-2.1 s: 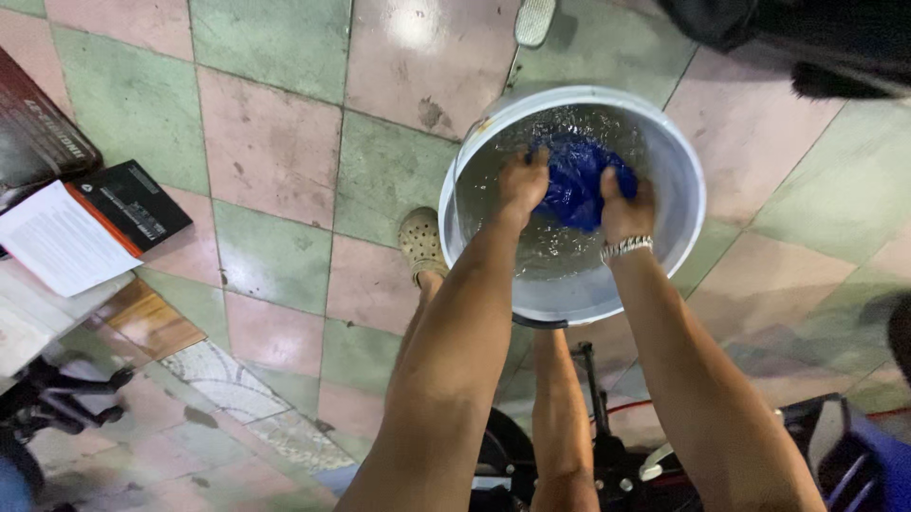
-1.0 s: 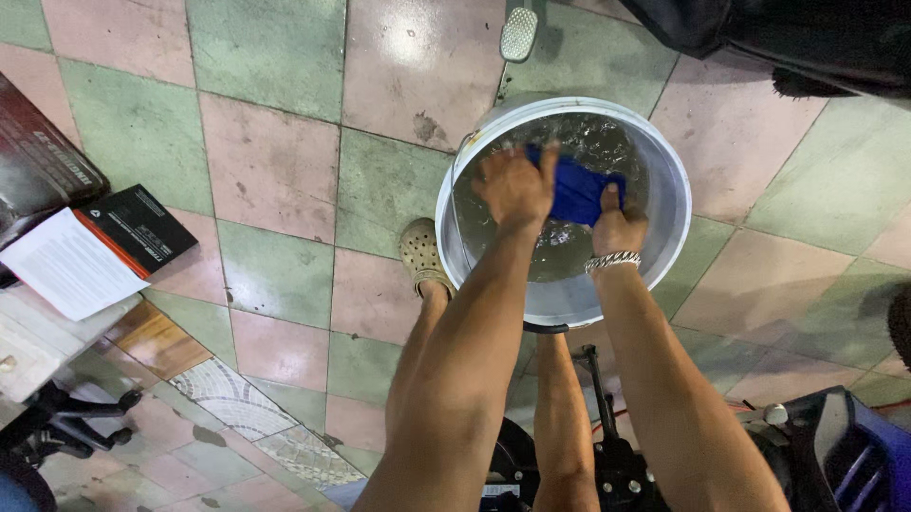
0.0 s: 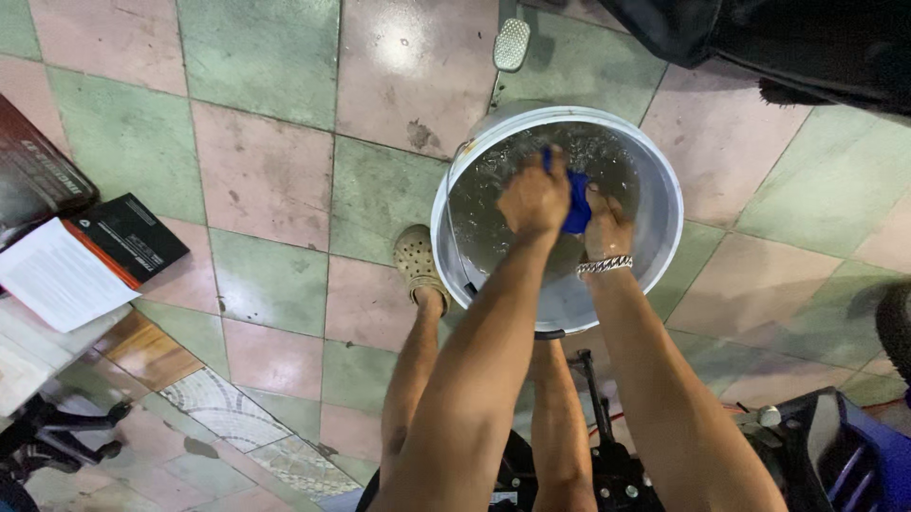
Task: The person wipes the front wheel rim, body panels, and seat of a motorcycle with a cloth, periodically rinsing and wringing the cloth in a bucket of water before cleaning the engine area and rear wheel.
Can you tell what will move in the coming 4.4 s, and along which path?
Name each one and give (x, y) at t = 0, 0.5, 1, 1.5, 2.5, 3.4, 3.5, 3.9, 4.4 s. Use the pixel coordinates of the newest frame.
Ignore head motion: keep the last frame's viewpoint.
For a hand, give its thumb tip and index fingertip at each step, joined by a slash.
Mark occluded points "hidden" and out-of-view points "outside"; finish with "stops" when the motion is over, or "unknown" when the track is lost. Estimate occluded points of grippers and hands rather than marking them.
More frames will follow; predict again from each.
blue cloth: (575, 201) (590, 193) (567, 222) (572, 224) (578, 253) (565, 210) (565, 216) (562, 256) (580, 230)
left hand: (556, 157)/(542, 167) (609, 200)/(588, 185) (536, 192)/(520, 163) (494, 227)/(506, 200) (586, 296)/(577, 253) (573, 284)/(573, 266) (554, 277)/(547, 272) (567, 208)/(607, 246) (566, 252)/(554, 236)
right hand: (590, 201)/(583, 198) (598, 173)/(571, 183) (574, 255)/(581, 210) (619, 265)/(626, 231) (616, 305)/(604, 278) (574, 213)/(536, 223) (551, 227)/(535, 228) (578, 261)/(576, 216) (601, 253)/(601, 225)

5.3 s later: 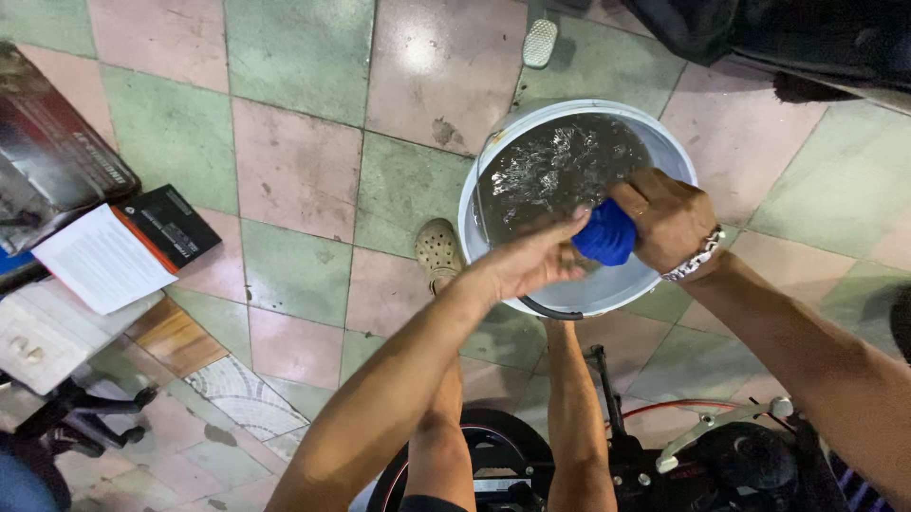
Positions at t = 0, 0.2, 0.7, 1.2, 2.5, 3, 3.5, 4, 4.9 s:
blue cloth: (605, 233) (587, 269) (590, 222) (580, 217) outside outside outside (798, 458) (776, 375)
left hand: (587, 211)/(599, 221) (606, 256)/(623, 265) (574, 227)/(566, 223) (545, 249)/(543, 219) outside outside outside (825, 433)/(816, 423) (797, 393)/(807, 379)
right hand: (615, 215)/(615, 192) (580, 252)/(586, 224) (580, 244)/(590, 243) (596, 239)/(592, 204) outside outside outside outside unknown

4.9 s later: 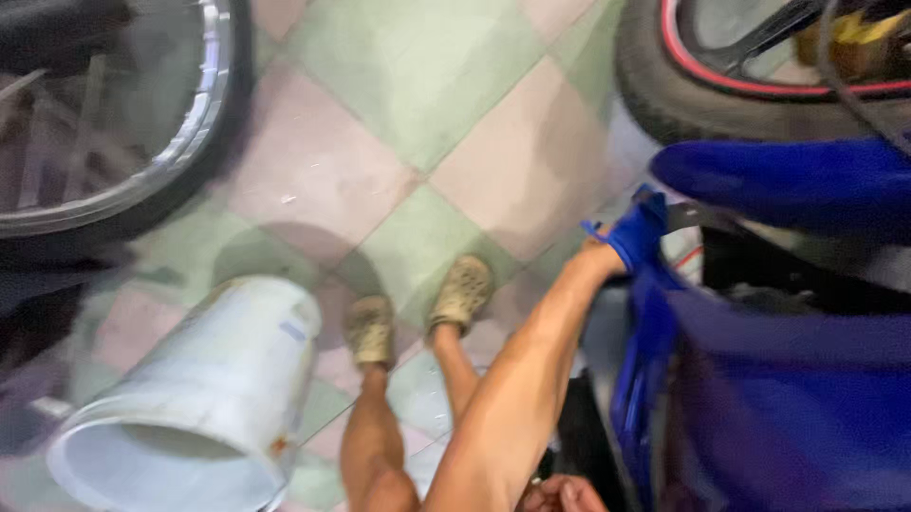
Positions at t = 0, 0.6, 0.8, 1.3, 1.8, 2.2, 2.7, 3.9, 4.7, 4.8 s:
blue cloth: (635, 232) (604, 385) (606, 313) (614, 443) outside outside outside stops
white plastic bucket: (192, 405) (192, 405) (192, 405) (192, 405) (192, 405) (192, 405) (192, 405) (211, 452) outside outside
left hand: (656, 243)/(662, 207) (622, 399)/(590, 356) (610, 357)/(581, 336) outside/(634, 503) outside outside outside outside outside outside

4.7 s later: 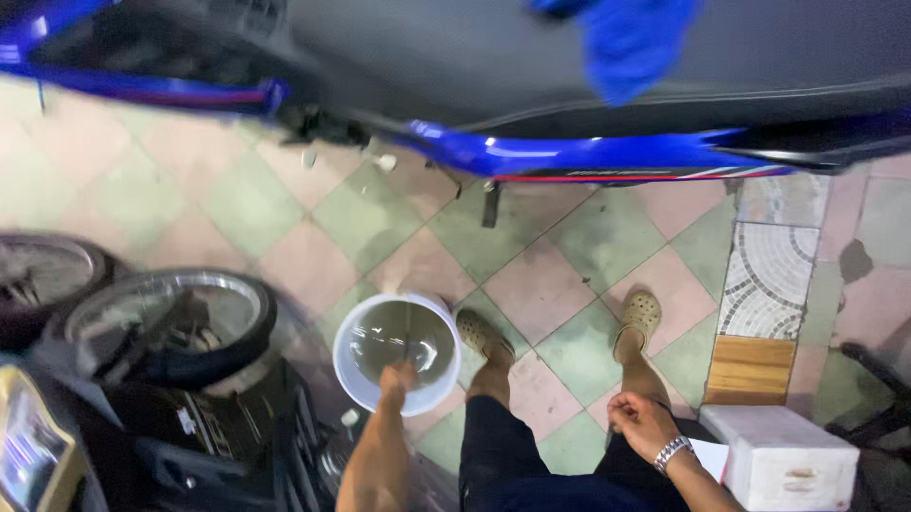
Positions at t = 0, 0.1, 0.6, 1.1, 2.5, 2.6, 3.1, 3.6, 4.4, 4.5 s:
white plastic bucket: (397, 353) (423, 351) (625, 321) (844, 242) (829, 76) stops
blue motorcycle with dark gray seat: (455, 78) (455, 78) (455, 78) (455, 78) (455, 78) (455, 78) (455, 78) outside (407, 86) (386, 107)
left hand: (417, 350)/(414, 362) (447, 354)/(435, 364) (665, 353)/(640, 347) (883, 264)/(847, 260) outside/(889, 155) outside/(898, 151) (899, 190)/(886, 166) (778, 129)/(797, 131) (693, 246)/(701, 248) (669, 278)/(680, 277)
right hand: (610, 413)/(609, 411) (614, 414)/(613, 412) (748, 397)/(739, 395) (874, 355)/(855, 355) outside outside outside outside (803, 212)/(802, 242) (778, 248)/(774, 275)

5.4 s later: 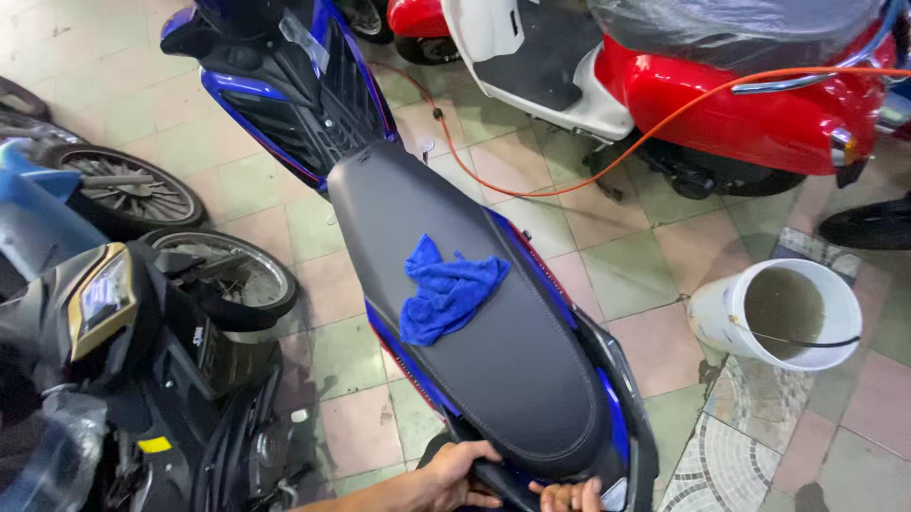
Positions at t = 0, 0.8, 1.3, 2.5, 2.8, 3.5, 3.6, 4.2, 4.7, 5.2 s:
blue cloth: (448, 292) (448, 292) (448, 292) outside outside (645, 435) (569, 385) (604, 400) (649, 365) (542, 270)
blue motorcycle with dark gray seat: (413, 242) (446, 234) (417, 246) (462, 344) stops
left hand: (497, 451)/(502, 460) (631, 371)/(642, 375) (593, 408)/(605, 410) outside outside outside outside outside outside outside
right hand: (598, 472)/(579, 504) (736, 356)/(721, 377) (679, 393)/(673, 415) outside outside (640, 406)/(634, 384) (607, 397)/(602, 371) (610, 377)/(598, 357) (647, 385)/(621, 367) (558, 316)/(537, 298)

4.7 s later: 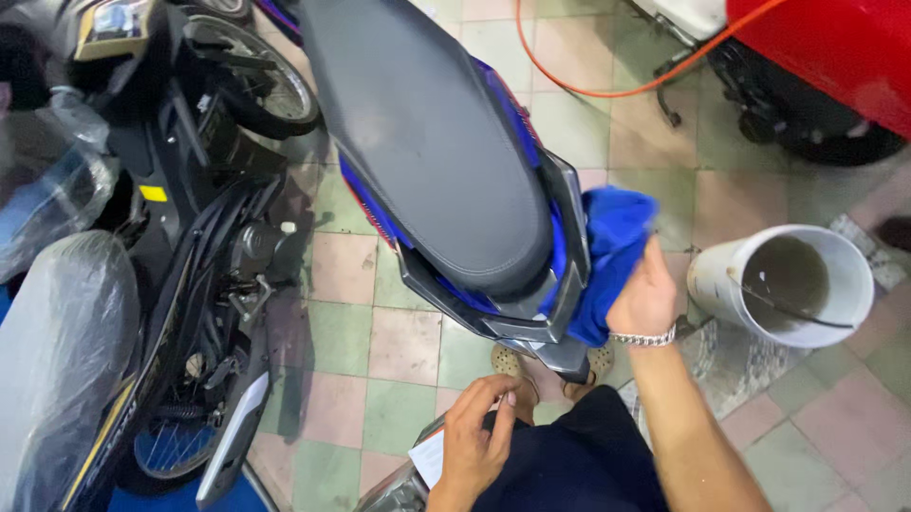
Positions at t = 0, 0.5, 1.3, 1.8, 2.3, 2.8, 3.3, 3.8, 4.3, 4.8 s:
blue cloth: (612, 249) (551, 136) (552, 266) (521, 262) (574, 258) (524, 294) (550, 344) (494, 319) (510, 306) (463, 244)
left hand: (511, 397)/(514, 384) (533, 381)/(532, 370) (448, 367)/(449, 358) (418, 367)/(423, 358) (477, 375)/(480, 363) (527, 427)/(523, 410) (527, 442)/(525, 430) (476, 444)/(477, 436) (495, 395)/(498, 389) (519, 371)/(519, 368)
right hand: (590, 237)/(575, 219) (538, 160)/(526, 141) (429, 326)/(405, 270) (379, 281)/(373, 234) (543, 338)/(515, 298) (523, 381)/(533, 355) (613, 376)/(601, 362) (512, 334)/(525, 310) (538, 291)/(564, 274) (537, 238)/(536, 232)

